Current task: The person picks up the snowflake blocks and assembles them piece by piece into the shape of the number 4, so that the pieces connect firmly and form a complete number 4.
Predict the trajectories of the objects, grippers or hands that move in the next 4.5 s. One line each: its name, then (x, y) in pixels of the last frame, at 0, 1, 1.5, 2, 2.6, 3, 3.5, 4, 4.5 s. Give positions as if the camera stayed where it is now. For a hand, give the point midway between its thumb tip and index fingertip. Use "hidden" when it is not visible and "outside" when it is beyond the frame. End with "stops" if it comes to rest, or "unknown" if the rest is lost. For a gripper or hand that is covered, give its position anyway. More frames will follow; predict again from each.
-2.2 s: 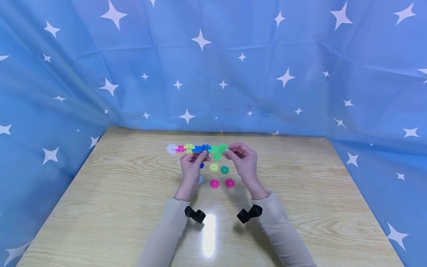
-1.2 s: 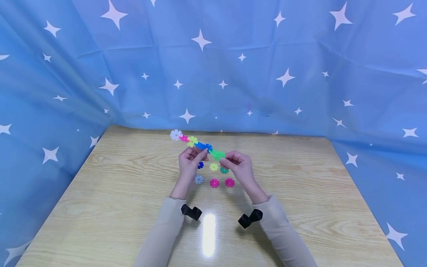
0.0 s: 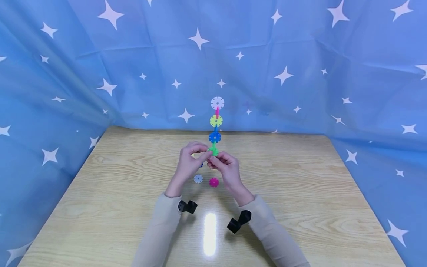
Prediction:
pink snowflake block: hidden (228, 181) (230, 181) (223, 167) (213, 149) stops
left hand: (216, 153) (204, 149) (203, 149) (205, 151) (208, 152) stops
right hand: (216, 158) (233, 184) (234, 182) (229, 164) (222, 147) (221, 147) (220, 148) stops

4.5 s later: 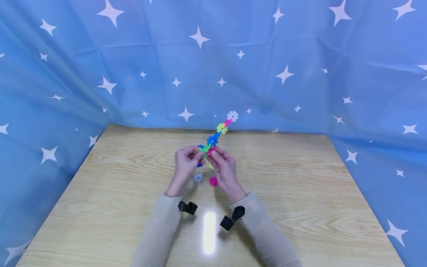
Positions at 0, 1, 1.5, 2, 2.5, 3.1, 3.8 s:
multicolored snowflake block chain: (218, 135) (211, 127) (212, 129) (213, 130) (214, 132) stops
pink snowflake block: (211, 151) (205, 144) (206, 145) (206, 146) (207, 147) stops
pink snowflake block: (213, 181) (213, 181) (214, 182) (215, 184) (220, 157) (218, 149) (217, 148)
left hand: (210, 153) (201, 146) (203, 147) stops
right hand: (219, 150) (216, 179) (219, 185) (219, 184) (227, 154) (227, 147) (224, 149)

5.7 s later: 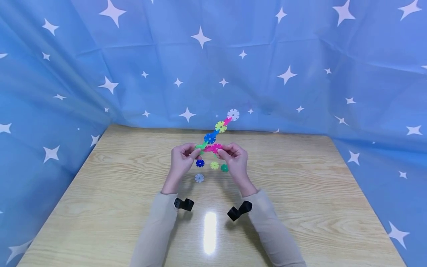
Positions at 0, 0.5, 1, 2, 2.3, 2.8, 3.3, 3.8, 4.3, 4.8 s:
multicolored snowflake block chain: (216, 133) (218, 133) (218, 133) (217, 136) (217, 136) (221, 130) (216, 130) (208, 127) (203, 124) (203, 124)
pink snowflake block: (209, 149) (210, 149) (210, 148) (209, 151) (209, 151) (213, 146) (208, 145) (199, 144) (195, 139) (195, 140)
pink snowflake block: (217, 148) (219, 149) (219, 148) (216, 150) (216, 150) (220, 145) (216, 143) (207, 141) (203, 138) (203, 138)
left hand: (206, 150) (207, 149) (207, 148) (205, 150) (207, 151) (211, 148) (218, 146) (210, 144) (205, 141) (205, 141)
right hand: (224, 150) (227, 150) (228, 149) (223, 150) (223, 149) (227, 143) (223, 142) (227, 148) (230, 168) (231, 167)

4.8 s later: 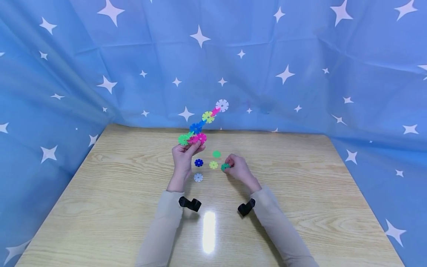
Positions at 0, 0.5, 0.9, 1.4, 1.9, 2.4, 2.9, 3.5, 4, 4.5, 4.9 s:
multicolored snowflake block chain: (202, 123) (204, 125) (208, 127) (209, 128) (207, 127) (210, 128) (206, 127) (198, 125) stops
dark green snowflake block: (225, 167) (222, 148) (216, 142) (214, 141) (214, 139) (216, 142) (213, 141) (206, 139) stops
right hand: (230, 167) (229, 146) (224, 139) (223, 138) (221, 138) (222, 140) (219, 139) (222, 149) (223, 155) (222, 155) (224, 146)

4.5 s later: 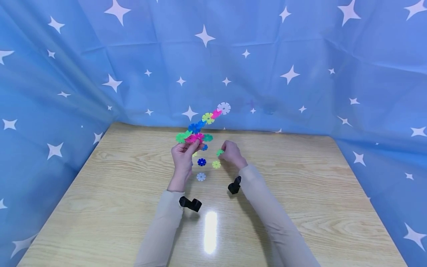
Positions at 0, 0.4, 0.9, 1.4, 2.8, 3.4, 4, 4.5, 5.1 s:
multicolored snowflake block chain: (201, 124) (201, 125) (202, 124) (202, 125) (202, 126) (205, 125) (200, 127) (195, 128) (193, 127)
pink snowflake block: (191, 138) (192, 139) (192, 139) (192, 140) (192, 140) (194, 139) (190, 141) (185, 142) (183, 142)
pink snowflake block: (199, 137) (200, 138) (200, 138) (200, 138) (200, 139) (202, 138) (198, 140) (193, 141) (191, 141)
dark green snowflake block: (208, 137) (208, 138) (209, 138) (209, 138) (209, 139) (211, 139) (206, 140) (202, 141) (200, 141)
light green snowflake block: (220, 152) (220, 147) (220, 138) (218, 138) (216, 139) (219, 137) (214, 139) (210, 140) (207, 141)
left hand: (203, 139) (203, 140) (204, 140) (204, 140) (205, 140) (210, 143) (217, 142) (212, 143) (210, 144)
right hand: (225, 155) (228, 145) (230, 137) (228, 137) (224, 140) (226, 139) (222, 141) (220, 142) (220, 163)

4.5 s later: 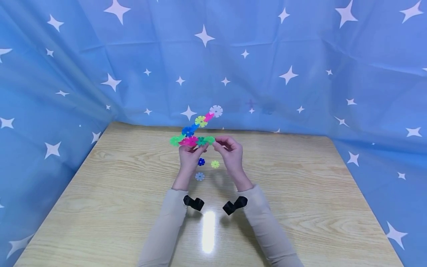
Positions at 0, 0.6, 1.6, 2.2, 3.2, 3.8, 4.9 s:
yellow snowflake block: (216, 164) (215, 164) (218, 164) (221, 146) (214, 140) (213, 137) (210, 140)
right hand: (219, 141) (219, 162) (225, 161) (229, 143) (223, 138) (222, 134) (218, 137)

